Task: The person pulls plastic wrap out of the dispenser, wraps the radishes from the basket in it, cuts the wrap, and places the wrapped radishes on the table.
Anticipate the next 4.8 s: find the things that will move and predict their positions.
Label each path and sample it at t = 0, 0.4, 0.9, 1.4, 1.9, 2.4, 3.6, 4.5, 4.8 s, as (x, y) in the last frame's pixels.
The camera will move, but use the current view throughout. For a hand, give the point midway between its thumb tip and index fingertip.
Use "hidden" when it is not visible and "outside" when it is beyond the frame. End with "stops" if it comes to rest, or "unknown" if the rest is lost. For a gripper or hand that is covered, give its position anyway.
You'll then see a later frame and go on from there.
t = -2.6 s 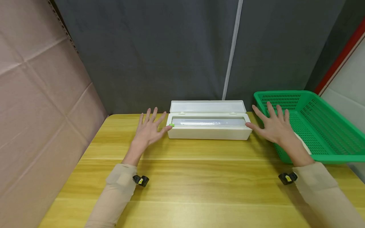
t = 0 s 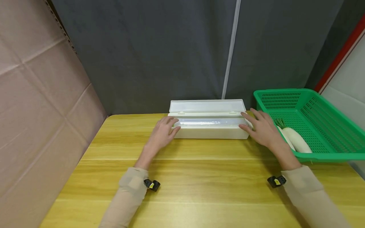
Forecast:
left hand: (178, 124) (178, 125) (175, 126) (175, 126) (174, 125) (176, 125) (176, 118) stops

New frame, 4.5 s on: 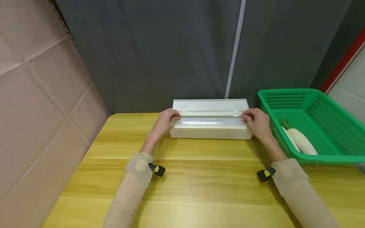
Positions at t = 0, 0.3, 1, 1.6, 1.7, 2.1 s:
clear plastic wrap sheet: (211, 119) (211, 118) (211, 112) (211, 107) (212, 105) (212, 100)
left hand: (180, 118) (179, 116) (177, 107) (175, 97) (175, 95) (173, 88)
right hand: (244, 115) (245, 113) (248, 103) (253, 92) (253, 90) (256, 81)

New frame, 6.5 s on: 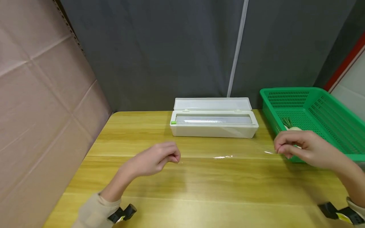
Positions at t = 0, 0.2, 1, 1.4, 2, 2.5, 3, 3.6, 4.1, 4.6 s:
clear plastic wrap sheet: hidden (220, 148) (215, 154) (215, 154) (214, 156) stops

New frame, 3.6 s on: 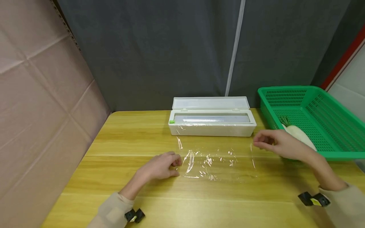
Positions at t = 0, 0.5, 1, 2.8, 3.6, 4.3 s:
white radish with green leaves: (300, 135) (300, 135) (300, 135) (300, 137) (301, 119) hidden
right hand: (256, 146) (271, 129) (290, 118) (302, 136) (307, 117) unknown

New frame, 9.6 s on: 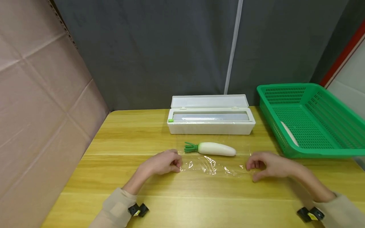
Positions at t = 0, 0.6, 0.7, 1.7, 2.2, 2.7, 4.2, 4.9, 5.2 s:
white radish with green leaves: (213, 149) (213, 149) (213, 149) (214, 148) (214, 145) (214, 144) (213, 137) stops
clear plastic wrap sheet: (214, 160) (215, 160) (215, 159) (215, 146) (215, 141) (215, 138) (213, 133) stops
left hand: (178, 171) (180, 165) (180, 163) (182, 152) (181, 144) (180, 135) (177, 133) stops
right hand: (252, 176) (254, 171) (255, 168) (254, 146) (253, 139) (251, 136) (251, 131) stops

